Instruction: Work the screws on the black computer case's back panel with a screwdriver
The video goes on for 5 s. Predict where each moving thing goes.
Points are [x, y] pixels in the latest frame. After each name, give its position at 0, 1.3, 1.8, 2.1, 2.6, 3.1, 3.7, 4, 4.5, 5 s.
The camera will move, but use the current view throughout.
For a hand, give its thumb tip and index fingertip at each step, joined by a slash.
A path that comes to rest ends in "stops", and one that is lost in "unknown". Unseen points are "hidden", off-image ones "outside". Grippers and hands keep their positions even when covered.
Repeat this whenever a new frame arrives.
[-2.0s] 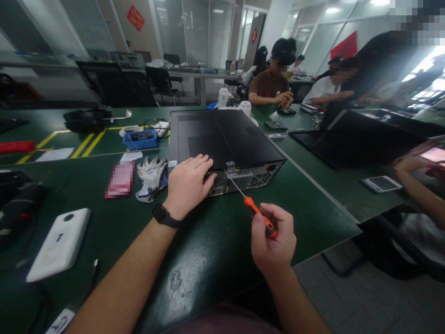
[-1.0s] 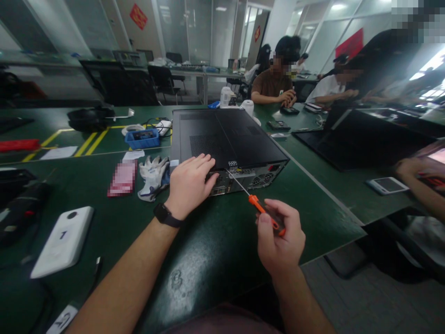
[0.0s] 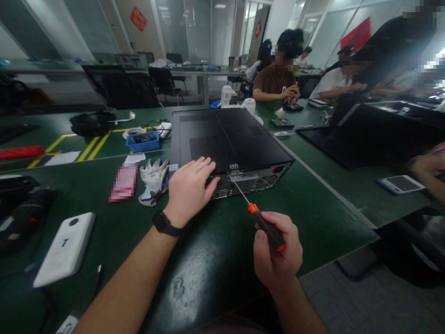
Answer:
right hand: [260, 230]/[262, 216] [270, 222]/[271, 211] [272, 220]/[272, 210] [264, 224]/[272, 212] [263, 225]/[268, 213] [264, 222]/[266, 211] [265, 225]/[267, 212] [266, 223]/[267, 213] [265, 224]/[266, 212] [262, 225]/[268, 212]

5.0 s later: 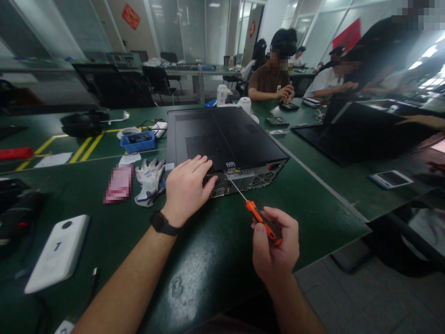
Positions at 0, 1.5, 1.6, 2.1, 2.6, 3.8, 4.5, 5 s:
left hand: [214, 175]/[214, 163] [224, 172]/[228, 174] stops
right hand: [259, 221]/[265, 208] [257, 221]/[257, 212] [257, 222]/[257, 212] [255, 225]/[256, 214] [256, 223]/[257, 213] [259, 226]/[261, 212] [262, 222]/[258, 212] [256, 225]/[258, 215]

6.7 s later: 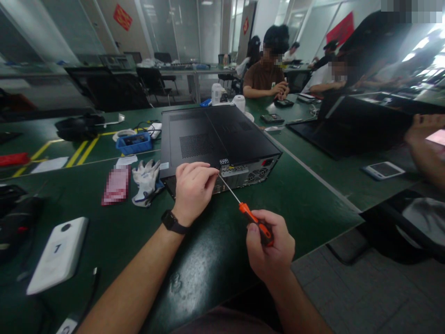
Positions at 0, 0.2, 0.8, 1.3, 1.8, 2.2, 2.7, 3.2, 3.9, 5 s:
left hand: [216, 173]/[219, 175] [216, 172]/[219, 172] [217, 170]/[220, 170] [216, 171]/[219, 168] [216, 171]/[218, 164] stops

